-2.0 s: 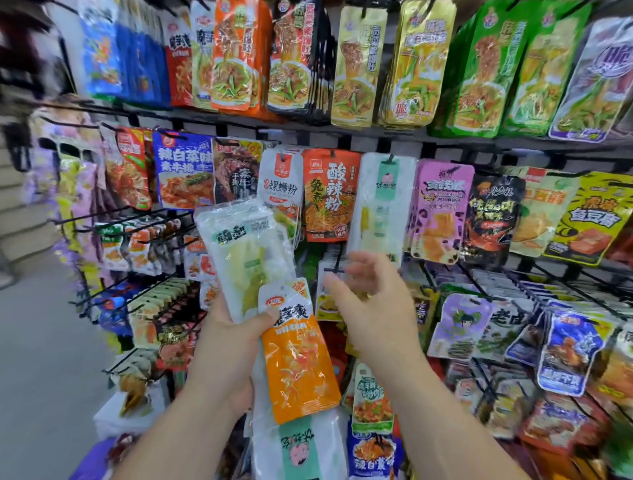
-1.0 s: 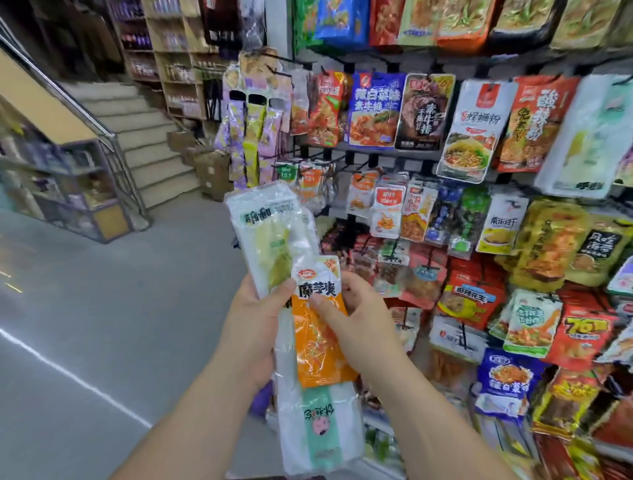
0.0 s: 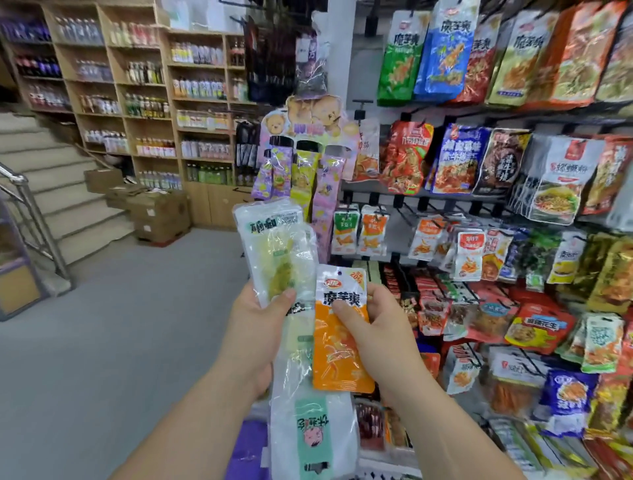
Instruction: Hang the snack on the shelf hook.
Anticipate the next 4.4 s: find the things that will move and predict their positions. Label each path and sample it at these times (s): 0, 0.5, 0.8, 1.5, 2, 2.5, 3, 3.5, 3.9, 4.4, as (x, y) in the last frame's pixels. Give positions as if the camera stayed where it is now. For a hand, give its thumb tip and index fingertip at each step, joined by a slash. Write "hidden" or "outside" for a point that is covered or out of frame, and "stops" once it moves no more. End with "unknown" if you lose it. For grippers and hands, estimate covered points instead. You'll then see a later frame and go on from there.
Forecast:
orange konjac snack pouch: (341, 330) (260, 216) (305, 164) (379, 37) (378, 40) (379, 36) (378, 44) (365, 49) (371, 47) (373, 54)
clear snack pack with mint label: (311, 398) (206, 260) (250, 212) (318, 129) (319, 125) (317, 130) (318, 131) (319, 135) (312, 141) (316, 143)
bunch of clear and white snack packs: (278, 262) (194, 158) (231, 109) (290, 35) (296, 23) (297, 33) (298, 31) (302, 40) (294, 46) (300, 50)
left hand: (294, 290)/(293, 277) (202, 180)/(202, 172) (242, 135)/(243, 121) (302, 60)/(301, 49) (308, 52)/(307, 39) (308, 61)/(307, 48) (309, 61)/(308, 45) (312, 70)/(311, 54) (304, 75)/(303, 62) (309, 79)/(309, 66)
right hand: (334, 298)/(343, 289) (252, 181)/(261, 177) (306, 124)/(307, 121) (391, 6)/(386, 16) outside/(395, 18) outside/(398, 11) outside/(398, 15) (380, 16)/(381, 44) (382, 16)/(387, 35) (385, 4)/(386, 38)

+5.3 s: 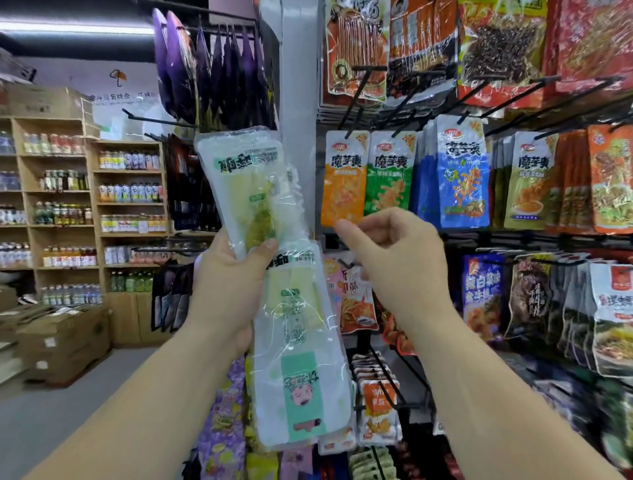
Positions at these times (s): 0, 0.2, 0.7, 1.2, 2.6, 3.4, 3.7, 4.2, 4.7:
clear snack pack with mint label: (298, 344) (305, 401) outside hidden hidden outside outside outside outside
bunch of clear and white snack packs: (252, 198) (258, 240) (227, 355) outside hidden outside outside outside outside
left hand: (273, 241)/(271, 221) (276, 285)/(277, 261) (235, 376)/(239, 368) outside unknown
right hand: (336, 222)/(355, 229) (282, 353)/(313, 300) outside/(290, 457) outside unknown

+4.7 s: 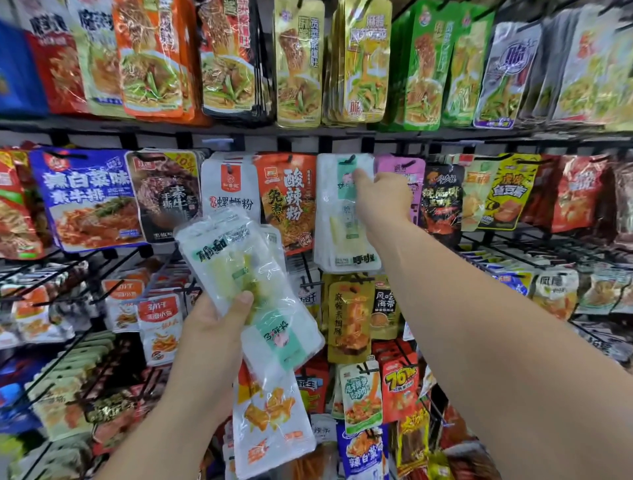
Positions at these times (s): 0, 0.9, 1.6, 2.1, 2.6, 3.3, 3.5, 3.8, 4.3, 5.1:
clear snack pack with mint label: hidden (305, 383) (337, 436) (331, 452) (345, 445) (380, 390) (376, 355) (362, 296) (351, 216) (346, 214)
bunch of clear and white snack packs: (257, 327) (285, 443) outside outside outside (277, 447) (278, 424) (260, 398) (239, 366) (230, 354)
left hand: (247, 291)/(253, 270) (296, 383)/(306, 353) (300, 426)/(297, 389) (291, 436)/(289, 394) (286, 428)/(289, 392) (269, 396)/(267, 372) (267, 377)/(265, 352) (250, 344)/(249, 323) (230, 316)/(230, 292) (223, 310)/(225, 283)
right hand: (361, 171)/(374, 193) (289, 367)/(327, 326) (338, 403)/(360, 375) (293, 478)/(294, 372) (312, 463)/(329, 346) (380, 373)/(416, 400) (380, 335)/(388, 330) (363, 249)/(363, 267) (364, 167)/(364, 185) (354, 169)/(366, 191)

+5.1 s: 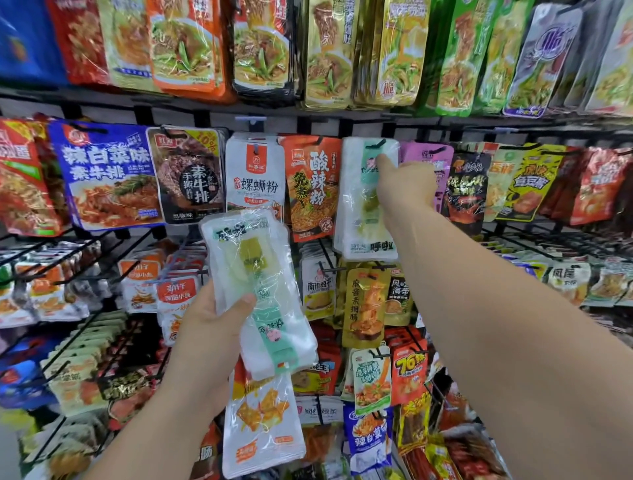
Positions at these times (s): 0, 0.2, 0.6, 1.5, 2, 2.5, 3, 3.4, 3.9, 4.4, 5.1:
clear snack pack with mint label: hidden hidden hidden (374, 341) (384, 354) (388, 374) (393, 415) (406, 420) (423, 417) (425, 442) (384, 216)
clear snack pack with mint label: hidden hidden hidden hidden hidden hidden hidden hidden (394, 438) (371, 425) (309, 318)
bunch of clear and white snack packs: (260, 336) (258, 335) (280, 366) (327, 443) (332, 451) (336, 448) (372, 454) (386, 456) (365, 447) (338, 433) (274, 325)
left hand: (252, 293)/(254, 266) (250, 293)/(251, 265) (273, 319)/(275, 292) (353, 405)/(335, 346) (362, 410)/(334, 348) (360, 418)/(338, 356) (391, 433)/(377, 374) (407, 438)/(392, 382) (384, 428)/(370, 371) (356, 417)/(342, 365) (287, 301)/(270, 265)
right hand: (381, 154)/(393, 177) (381, 152)/(385, 178) (376, 210)/(398, 204) (380, 327)/(437, 293) (395, 339)/(432, 320) (391, 347)/(438, 336) (413, 390)/(385, 351) (427, 400)/(415, 390) (453, 401)/(446, 410) (449, 381)/(443, 391) (410, 174)/(417, 190)

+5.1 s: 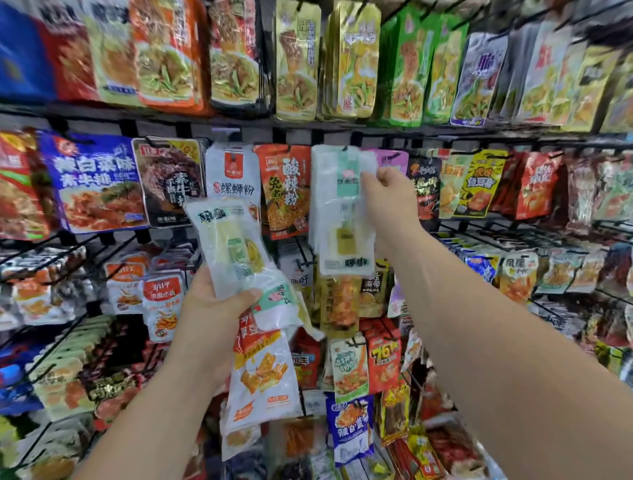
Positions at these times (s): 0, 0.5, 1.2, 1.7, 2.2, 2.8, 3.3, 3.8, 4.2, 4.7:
clear snack pack with mint label: (347, 213) (336, 193) (336, 200) stops
clear snack pack with mint label: (281, 302) (281, 299) (281, 303) (293, 334) (311, 347) (329, 336) (342, 329) (369, 340) (377, 377) (378, 368)
clear snack pack with mint label: hidden hidden hidden hidden hidden hidden hidden hidden (342, 415) (329, 395)
bunch of clear and white snack packs: (250, 309) (243, 309) (240, 313) (255, 344) (281, 354) (291, 338) (293, 345) (300, 347) (297, 349) (286, 338)
left hand: (262, 288)/(246, 257) (256, 286)/(242, 252) (256, 291)/(243, 255) (273, 324)/(264, 287) (293, 332)/(284, 299) (303, 329)/(297, 299) (308, 347)/(299, 314) (310, 348)/(300, 312) (308, 350)/(299, 322) (297, 337)/(282, 304)
right hand: (367, 176)/(372, 189) (357, 155)/(361, 169) (354, 159)/(356, 173) (270, 374)/(288, 267) (285, 395)/(304, 314) (306, 357)/(321, 315) (318, 355)/(334, 328) (340, 380)/(351, 344) (389, 351)/(357, 350) (382, 341)/(378, 334)

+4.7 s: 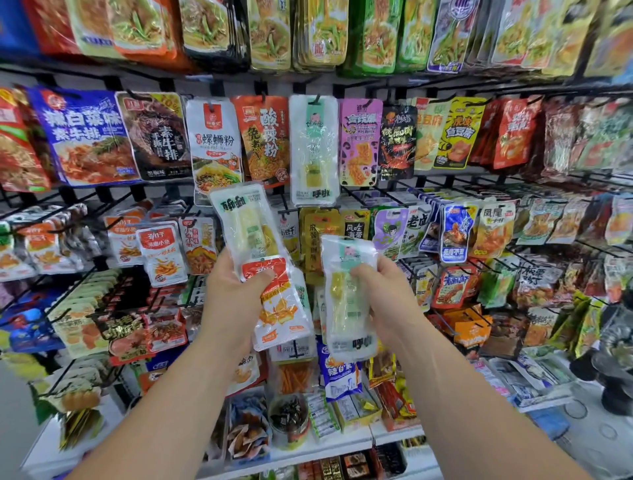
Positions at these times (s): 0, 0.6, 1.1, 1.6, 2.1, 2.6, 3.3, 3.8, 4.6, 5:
clear snack pack with mint label: (349, 297) (329, 164) (318, 150) (319, 151) (317, 151) (318, 148) (318, 148) hidden hidden hidden
clear snack pack with mint label: (300, 312) (278, 252) (266, 244) (271, 237) (263, 243) (276, 290) (346, 338) (339, 174) (317, 151) (314, 150)
bunch of clear and white snack packs: (261, 265) (232, 214) (225, 207) (230, 199) (222, 208) (231, 246) (244, 311) (257, 213) (242, 195) (245, 201)
left hand: (272, 266)/(257, 236) (244, 215)/(233, 185) (236, 209)/(228, 180) (239, 203)/(232, 173) (232, 208)/(226, 178) (244, 249)/(236, 214) (253, 311)/(239, 271) (266, 218)/(257, 187) (250, 196)/(241, 164) (253, 202)/(245, 171)
right hand: (350, 272)/(349, 268) (328, 120)/(330, 117) (318, 109)/(323, 117) (328, 117)/(332, 124) (319, 111)/(337, 119) (262, 262)/(274, 231) (336, 299)/(333, 298) (335, 134)/(334, 138) (322, 110)/(330, 126) (294, 150)/(317, 117)

